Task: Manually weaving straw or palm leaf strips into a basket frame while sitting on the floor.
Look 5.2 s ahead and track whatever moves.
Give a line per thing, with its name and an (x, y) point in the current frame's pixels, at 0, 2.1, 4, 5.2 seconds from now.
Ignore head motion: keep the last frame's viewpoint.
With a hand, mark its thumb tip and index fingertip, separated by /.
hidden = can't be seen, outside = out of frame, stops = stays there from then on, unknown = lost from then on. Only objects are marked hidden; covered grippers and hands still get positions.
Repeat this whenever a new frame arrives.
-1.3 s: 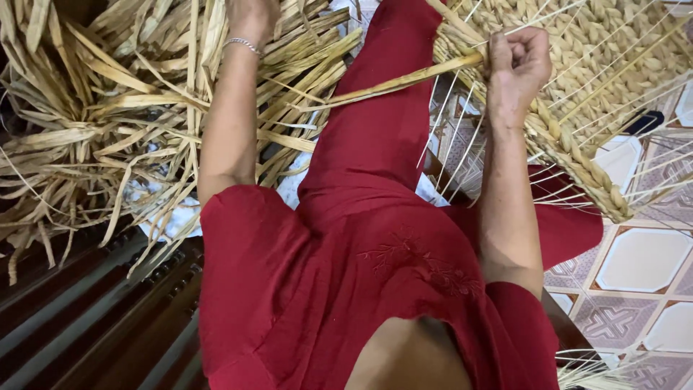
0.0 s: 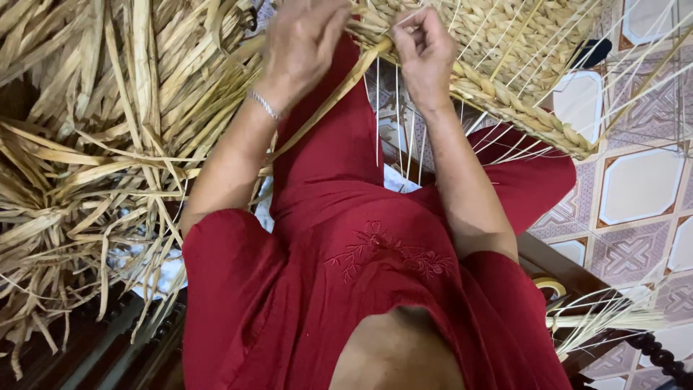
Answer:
dried straw strip: (341, 92) (389, 8) hidden (341, 53)
right hand: (399, 26)/(401, 27) (395, 25)/(393, 27) (375, 19)/(378, 16) (372, 29)/(365, 26)

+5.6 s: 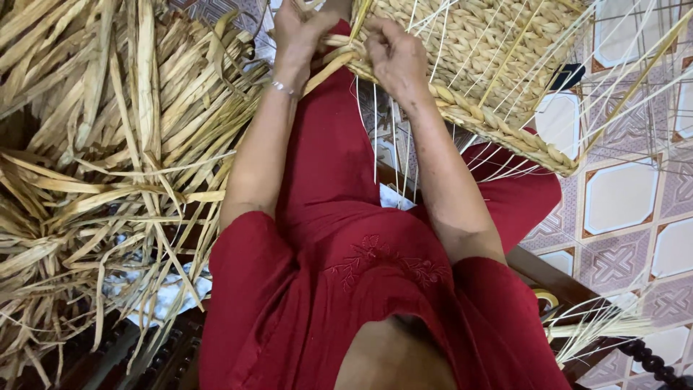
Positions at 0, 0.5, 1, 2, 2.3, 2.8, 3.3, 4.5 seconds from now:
woven straw basket with upright stakes: (482, 70) (480, 71) (478, 68) (471, 69) (468, 68) (473, 69) (478, 72) (465, 86)
dried straw strip: (327, 71) (324, 72) (322, 70) (435, 14) (426, 16) (407, 20) (347, 12) outside
left hand: (331, 12)/(317, 6) outside (343, 1)/(346, 7) (344, 16)/(340, 16) (350, 16)/(334, 10) (372, 53)/(375, 29) (363, 30)/(366, 44) (338, 57)/(344, 65)
right hand: (372, 41)/(368, 26) (367, 42)/(359, 17) (341, 39)/outside (371, 21)/(369, 26) (371, 28)/(372, 16) (386, 32)/(379, 27) (382, 66)/(396, 28) (542, 164)/(569, 159)

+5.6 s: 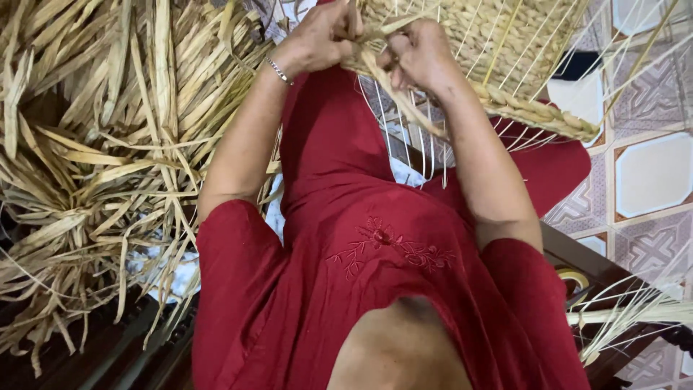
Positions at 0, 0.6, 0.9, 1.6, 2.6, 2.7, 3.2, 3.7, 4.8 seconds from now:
woven straw basket with upright stakes: (482, 54) (471, 44) (466, 47) (470, 46) (471, 47) (471, 47) (472, 50) (475, 48) (467, 49)
left hand: (356, 45)/(351, 30) (358, 15)/outside (362, 33)/(372, 21) (362, 31)/(370, 3) (356, 47)/(348, 42) (353, 50)/(346, 44) (360, 30)/(356, 23) (381, 26)/(380, 32) (380, 38)/(388, 19)
right hand: (389, 37)/(383, 47) (388, 31)/(386, 42) (378, 36)/outside (448, 43)/(456, 34) (368, 39)/(383, 36) (373, 41)/(384, 35) (378, 47)/(391, 52) (382, 84)/(382, 60) (456, 15)/(460, 16)

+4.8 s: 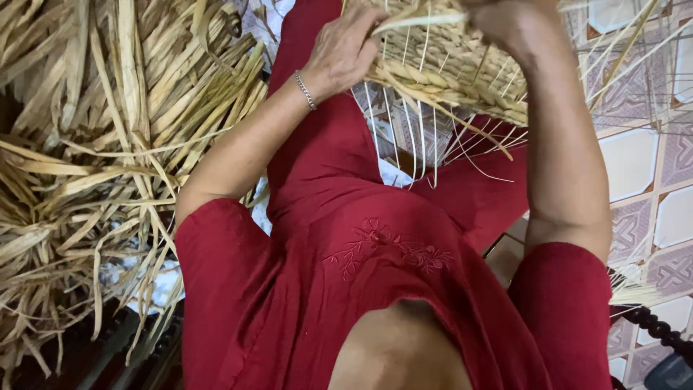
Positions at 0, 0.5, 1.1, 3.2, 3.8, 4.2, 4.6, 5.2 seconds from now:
woven straw basket with upright stakes: (460, 54) (471, 53) (470, 57) (455, 57) (463, 58) (466, 57) (463, 58) (436, 43)
left hand: (374, 42)/(381, 22) (376, 45)/(372, 41) (367, 58)/(364, 48) (391, 40)/(391, 26) (387, 54)/(376, 47) (373, 58)/(376, 48) (379, 40)/(379, 20) (323, 40)/(322, 25)
right hand: (450, 20)/(453, 21) (405, 36)/(399, 16) (382, 55)/(400, 46) (483, 27)/(481, 18) unknown

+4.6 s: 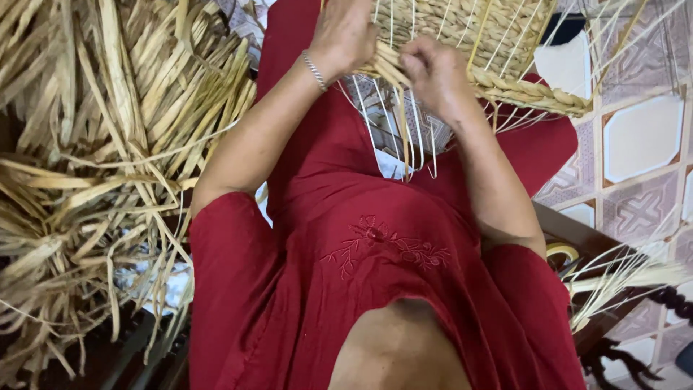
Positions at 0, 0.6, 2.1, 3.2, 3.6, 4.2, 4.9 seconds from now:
woven straw basket with upright stakes: (460, 41) (430, 28) (462, 43) (454, 42) (454, 40) (439, 37) (437, 41)
long dried straw strip: hidden hidden (462, 72) (493, 115) (503, 93) (478, 81) (499, 87)
left hand: (372, 29)/(370, 8) (313, 34)/(311, 18) (371, 21)/(363, 21) (368, 28)/(360, 15) (377, 28)/(380, 27) (396, 46)/(384, 37) (383, 23)/(380, 9)
right hand: (403, 60)/(406, 61) (444, 71)/(449, 76) (648, 68)/(656, 54) (396, 55)/(406, 55) (409, 68)/(412, 66) (438, 42)/(433, 34) (435, 65)/(442, 69)

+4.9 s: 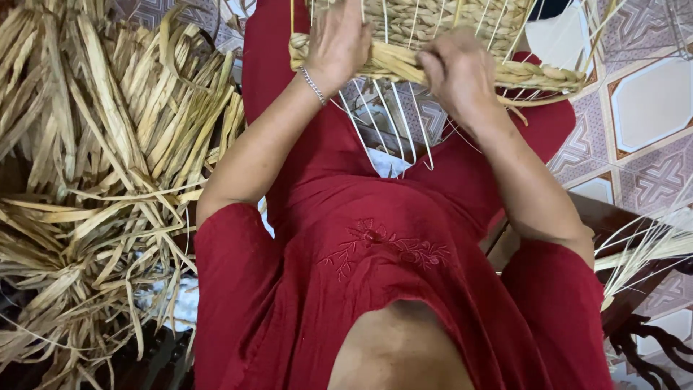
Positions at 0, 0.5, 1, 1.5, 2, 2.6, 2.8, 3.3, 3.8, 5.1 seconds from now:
long dried straw strip: (493, 71) (485, 63) (490, 30) (492, 36) (521, 83) (522, 77) (523, 78) (535, 95) (491, 87) (525, 93)
left hand: (366, 21)/(360, 8) (370, 47)/(380, 32) (404, 56)/(381, 57) (382, 58)/(398, 14) (380, 42)/(375, 36) (385, 34)/(381, 17) (385, 32)/(393, 18) (390, 62)/(407, 43) (389, 53)/(394, 54) (393, 48)/(392, 48)
right hand: (422, 57)/(430, 60) (434, 65)/(453, 58) (471, 34)/(509, 28) (533, 33)/(523, 64) (436, 58)/(447, 54) (429, 72)/(456, 58) (432, 88)/(450, 80) (456, 52)/(462, 45) (439, 21)/(444, 29) (429, 45)/(455, 38)

